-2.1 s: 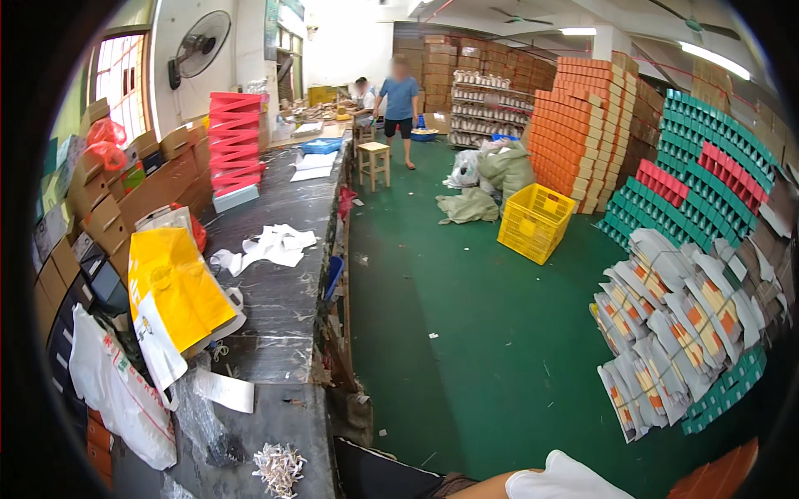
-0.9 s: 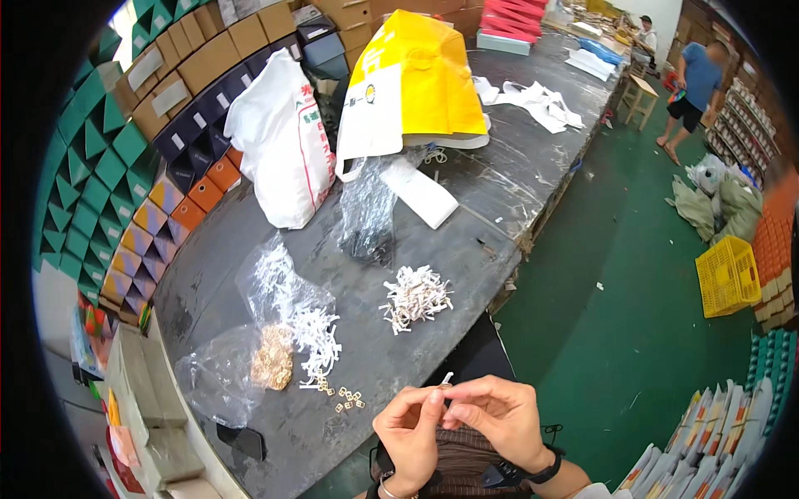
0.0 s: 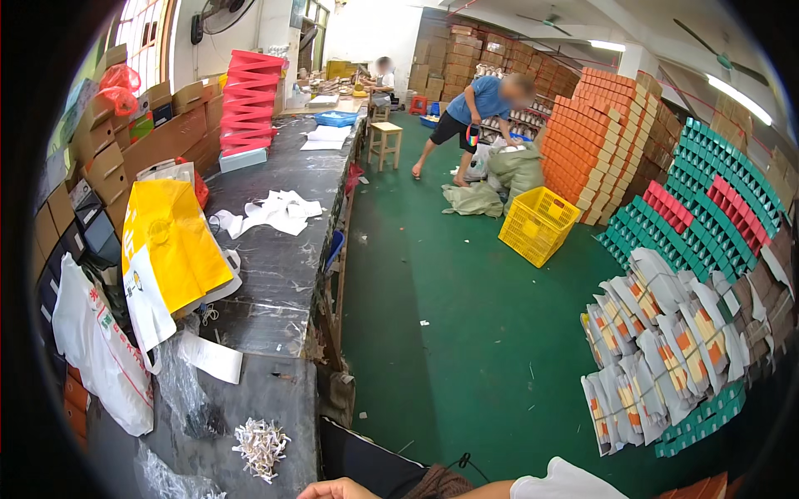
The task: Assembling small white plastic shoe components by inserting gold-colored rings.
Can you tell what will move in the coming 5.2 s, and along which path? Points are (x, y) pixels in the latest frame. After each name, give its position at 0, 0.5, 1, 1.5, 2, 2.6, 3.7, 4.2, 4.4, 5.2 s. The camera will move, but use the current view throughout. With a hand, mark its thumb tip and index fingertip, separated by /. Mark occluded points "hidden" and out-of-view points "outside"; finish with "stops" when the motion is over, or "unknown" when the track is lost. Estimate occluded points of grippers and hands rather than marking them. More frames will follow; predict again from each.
left hand: outside outside outside outside outside outside (352, 492)/(352, 498) (349, 494)/outside (347, 488)/outside (340, 496)/outside
right hand: outside outside/(303, 498) outside outside outside outside (355, 487)/(355, 485) (350, 490)/(356, 491) (353, 485)/(361, 487) (350, 494)/(347, 495)

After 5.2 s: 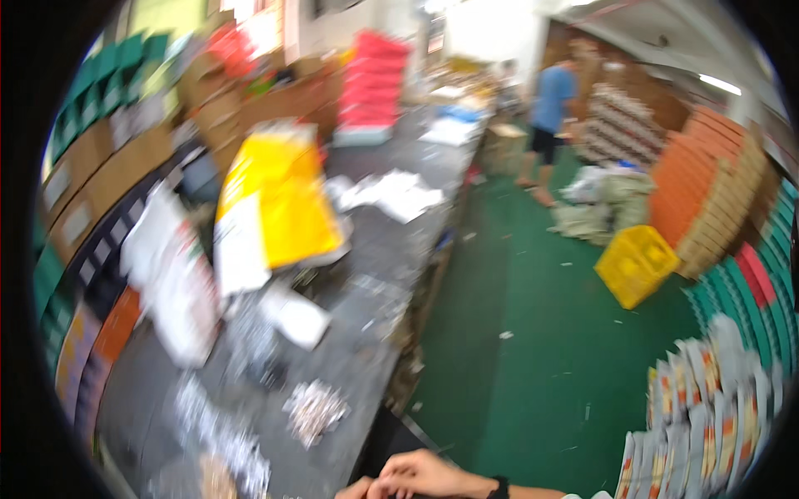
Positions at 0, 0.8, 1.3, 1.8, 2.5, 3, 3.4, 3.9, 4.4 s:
small gold buckle ring: hidden hidden hidden hidden hidden (344, 479) (346, 493) outside outside
short white plastic strip: hidden hidden (274, 469) (374, 415) (494, 324) (421, 419) (366, 488) outside outside
left hand: (377, 482)/(381, 497) outside outside outside (290, 496)/(282, 486) (342, 485)/(338, 472) outside/(343, 484) outside outside
right hand: (385, 482)/(380, 482) (352, 384)/(354, 371) (280, 473)/(280, 468) (288, 469)/(288, 463) (497, 325)/(494, 330) (426, 418)/(423, 419) (372, 488)/(368, 487) outside outside

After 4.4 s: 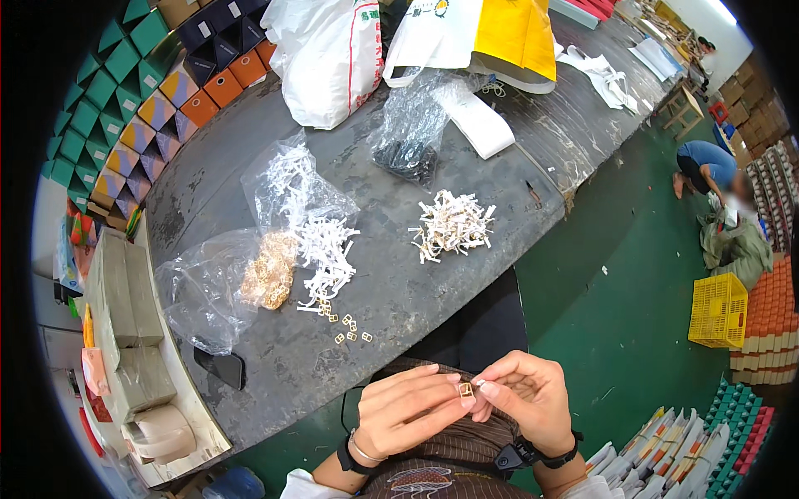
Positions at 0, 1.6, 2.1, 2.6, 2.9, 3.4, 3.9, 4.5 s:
short white plastic strip: (479, 383) (474, 403) (474, 394) (471, 388) (470, 390) hidden hidden hidden
left hand: (463, 403)/(466, 400) (453, 411)/(451, 407) (453, 402)/(452, 397) (462, 391)/(464, 376) (461, 392)/(461, 378) (453, 379)/(456, 374) (454, 367)/(460, 360) (441, 386)/(439, 386)
right hand: (485, 387)/(476, 380) (481, 397)/(472, 402) (481, 392)/(475, 394) (480, 390)/(471, 389) (478, 388)/(464, 385) (465, 381)/(450, 374) (475, 375)/(461, 363) (464, 395)/(444, 375)

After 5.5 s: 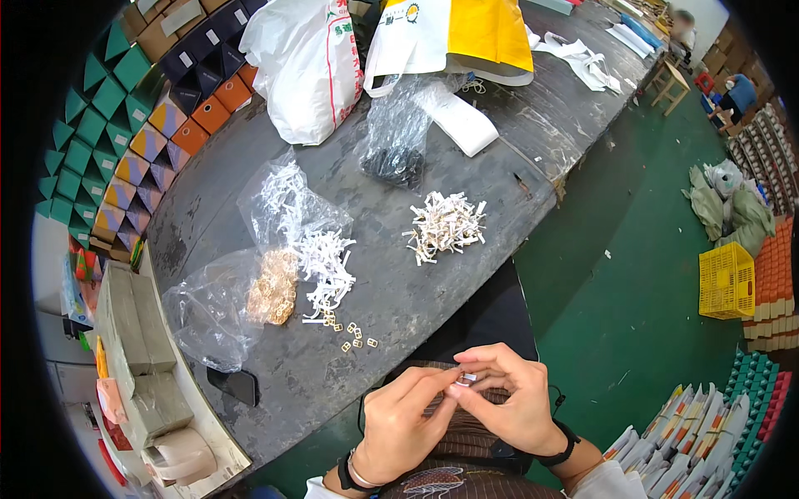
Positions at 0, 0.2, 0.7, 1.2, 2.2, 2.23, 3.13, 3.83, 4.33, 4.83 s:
small gold buckle ring: (463, 378) (459, 378) (458, 381) (458, 383) (447, 388) stops
short white plastic strip: (469, 378) (460, 382) (467, 382) (465, 384) (461, 386) (461, 386) (460, 401) (458, 388) stops
left hand: (450, 389)/(457, 372) (447, 387)/(450, 372) (448, 387)/(447, 375) (449, 388)/(455, 372) (446, 394)/(446, 385) (446, 394)/(446, 385) (449, 403)/(451, 385) stops
right hand: (450, 390)/(461, 355) (460, 384)/(464, 357) (467, 384)/(469, 360) (477, 384)/(475, 361) (469, 388)/(463, 372) (470, 388)/(463, 372) (466, 389)/(460, 380) (466, 382)/(463, 375) (464, 384)/(459, 376) (455, 390)/(449, 377)

